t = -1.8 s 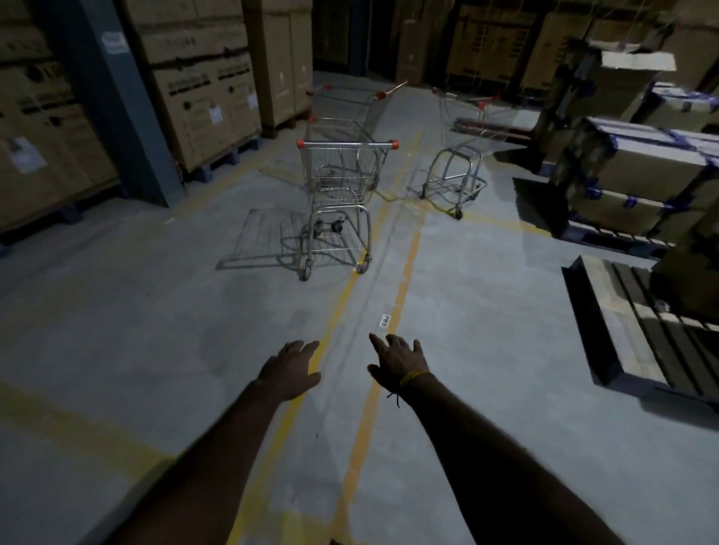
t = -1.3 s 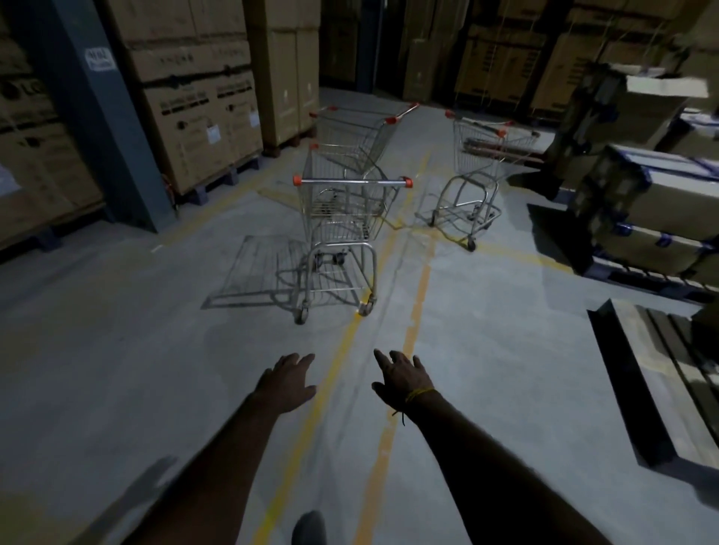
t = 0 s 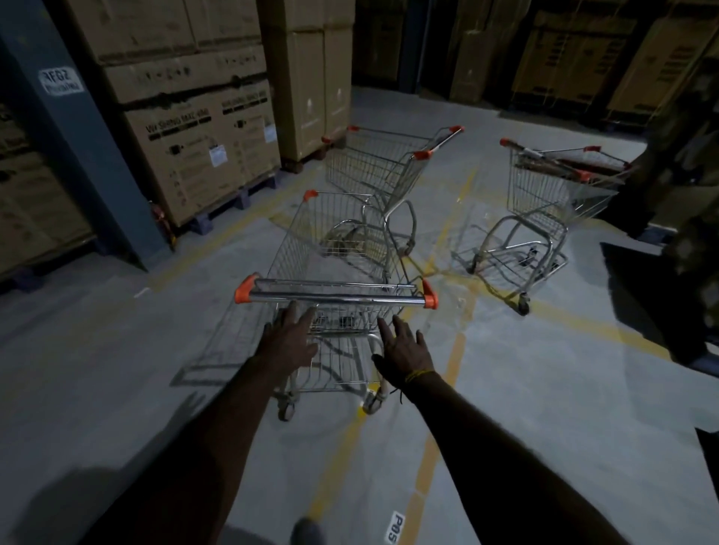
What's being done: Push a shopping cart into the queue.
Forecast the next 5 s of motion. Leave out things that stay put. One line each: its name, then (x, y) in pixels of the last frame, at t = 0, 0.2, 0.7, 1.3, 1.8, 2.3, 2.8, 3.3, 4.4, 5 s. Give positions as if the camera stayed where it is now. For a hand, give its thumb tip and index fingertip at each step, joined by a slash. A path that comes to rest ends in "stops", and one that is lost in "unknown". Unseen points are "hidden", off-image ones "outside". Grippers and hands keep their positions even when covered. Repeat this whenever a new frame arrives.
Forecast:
metal shopping cart with orange handle ends: (336, 290) (337, 288) (335, 290) (300, 319) (249, 362) (153, 471) outside outside hidden hidden
left hand: (317, 345)/(311, 304) (320, 318)/(315, 283) (318, 318)/(317, 295) (335, 383)/(327, 354) (328, 476)/(308, 439) outside outside outside unknown
right hand: (373, 353)/(383, 313) (370, 330)/(381, 292) (373, 333)/(382, 284) (407, 398)/(392, 326) (412, 448)/(370, 382) outside/(307, 512) outside outside unknown

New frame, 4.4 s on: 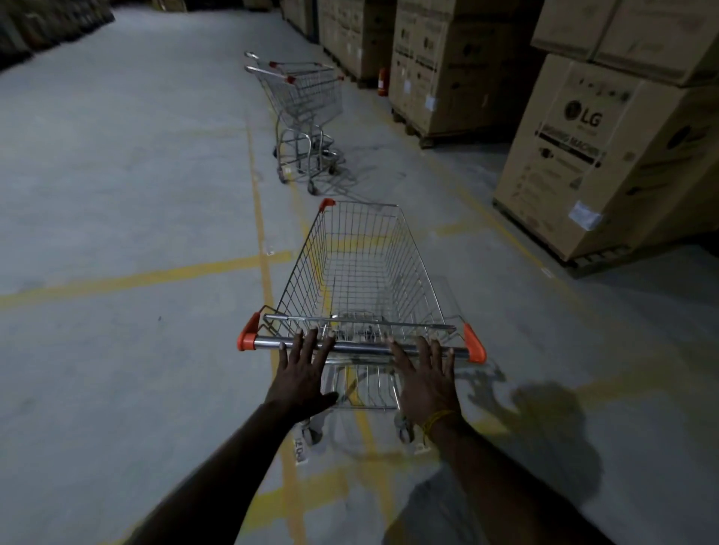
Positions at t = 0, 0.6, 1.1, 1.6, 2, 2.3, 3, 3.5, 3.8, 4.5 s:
metal shopping cart with orange handle ends: (357, 301) (329, 198) (320, 144) (296, 112) (296, 95) (301, 84) (291, 72) (286, 67) (289, 64) (280, 57)
left hand: (339, 391)/(328, 331) (320, 269)/(311, 228) (320, 198)/(313, 173) (291, 159)/(290, 138) (289, 139)/(288, 120) (289, 124)/(289, 109) (282, 103)/(285, 91) (274, 94)/(277, 83) (273, 90)/(276, 80) (270, 86)/(276, 75)
right hand: (408, 403)/(392, 341) (372, 269)/(357, 229) (354, 203)/(350, 171) (319, 164)/(320, 141) (317, 142)/(314, 120) (317, 126)/(312, 105) (304, 114)/(306, 95) (286, 111)/(294, 92) (285, 105)/(291, 90) (281, 92)/(288, 78)

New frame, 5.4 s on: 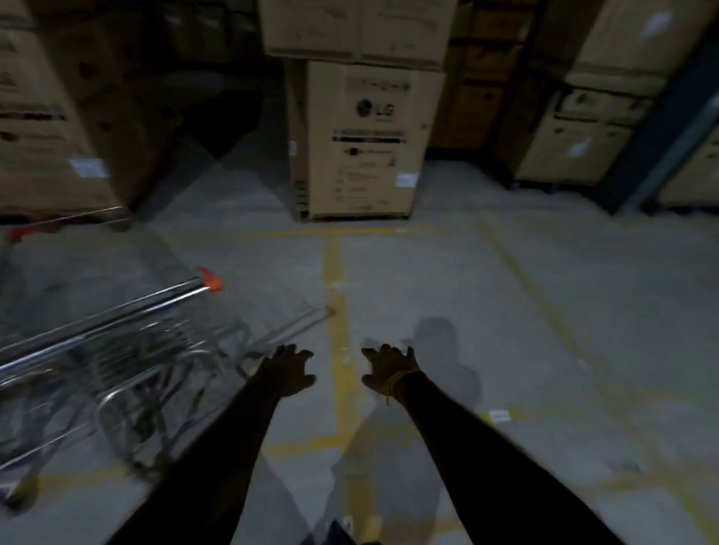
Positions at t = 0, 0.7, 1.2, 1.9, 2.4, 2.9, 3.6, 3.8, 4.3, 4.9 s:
left hand: (315, 378)/(307, 351) (659, 453)/(651, 418) outside outside outside outside outside outside outside outside
right hand: (363, 376)/(366, 347) (708, 496)/(715, 473) outside outside outside outside outside outside outside outside

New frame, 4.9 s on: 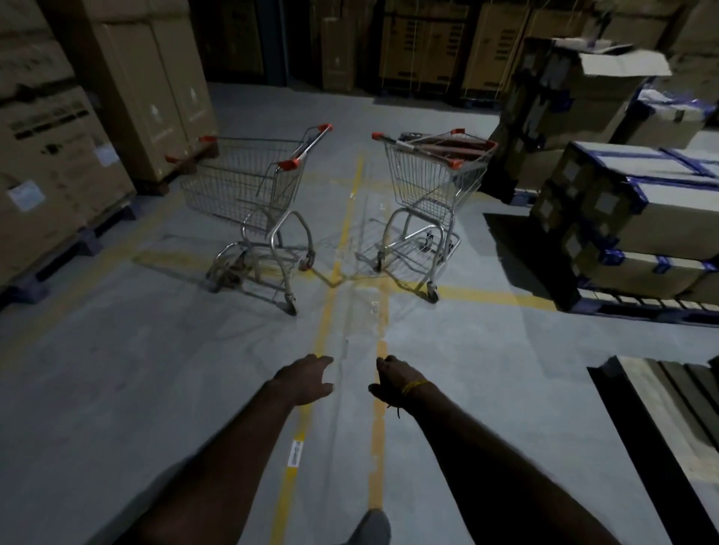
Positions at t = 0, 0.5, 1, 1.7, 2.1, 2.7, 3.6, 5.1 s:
metal shopping cart with white handle label: (429, 197) (429, 197) (429, 197) (429, 197) (429, 197) (438, 199) (427, 205) (381, 255)
left hand: (334, 383)/(328, 352) (372, 283)/(367, 266) (371, 212)/(370, 201) (388, 169)/(389, 161) (398, 157)/(401, 144) (401, 150)/(405, 145) (424, 171)/(422, 162) (490, 271)/(477, 245)
right hand: (370, 384)/(383, 361) (393, 286)/(402, 270) (400, 216)/(409, 204) (409, 171)/(417, 161) (416, 163)/(425, 148) (426, 162)/(428, 143) (454, 184)/(450, 162) (516, 262)/(503, 226)

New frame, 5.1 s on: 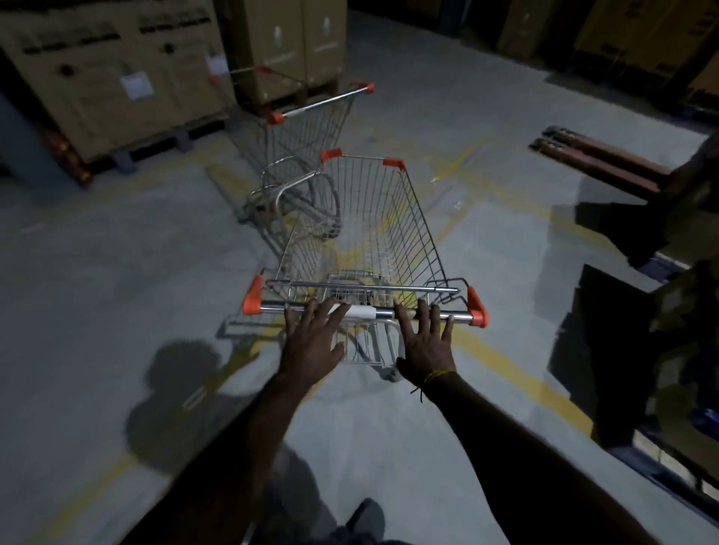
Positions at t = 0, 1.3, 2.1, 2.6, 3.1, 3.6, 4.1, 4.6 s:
metal shopping cart with white handle label: (359, 258) (156, 414) outside outside outside hidden hidden hidden
left hand: (340, 351)/(344, 307) outside/(151, 540) outside outside outside unknown
right hand: (398, 358)/(403, 300) (276, 535)/(232, 464) outside outside outside unknown

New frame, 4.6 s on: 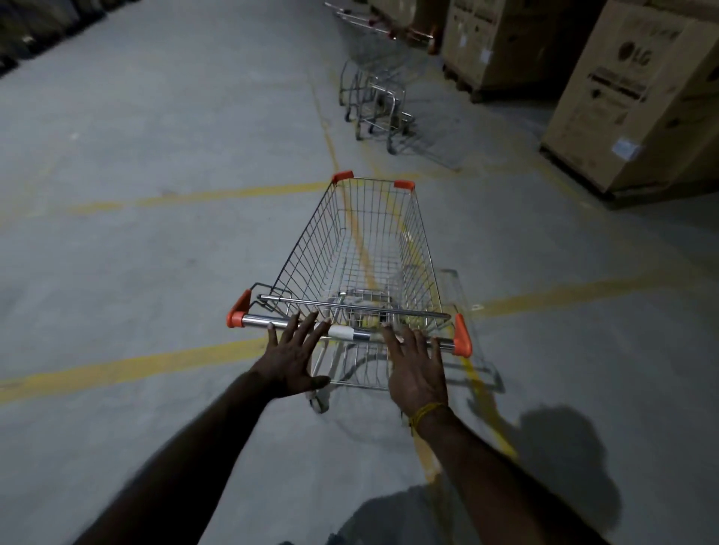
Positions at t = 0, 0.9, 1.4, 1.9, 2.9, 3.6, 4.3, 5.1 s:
metal shopping cart with white handle label: (363, 272) (332, 167) (337, 128) (340, 101) (347, 63) (359, 48) (368, 36) (381, 32)
left hand: (330, 378)/(325, 318) (318, 236)/(315, 196) (318, 181)/(317, 150) (320, 142)/(321, 117) (325, 93)/(330, 75) (334, 73)/(340, 58) (344, 56)/(351, 44) (354, 48)/(361, 37)
right hand: (399, 380)/(388, 330) (363, 242)/(360, 212) (359, 190)/(355, 166) (355, 153)/(353, 130) (352, 103)/(353, 88) (352, 85)/(358, 72) (356, 68)/(365, 53) (360, 59)/(369, 45)

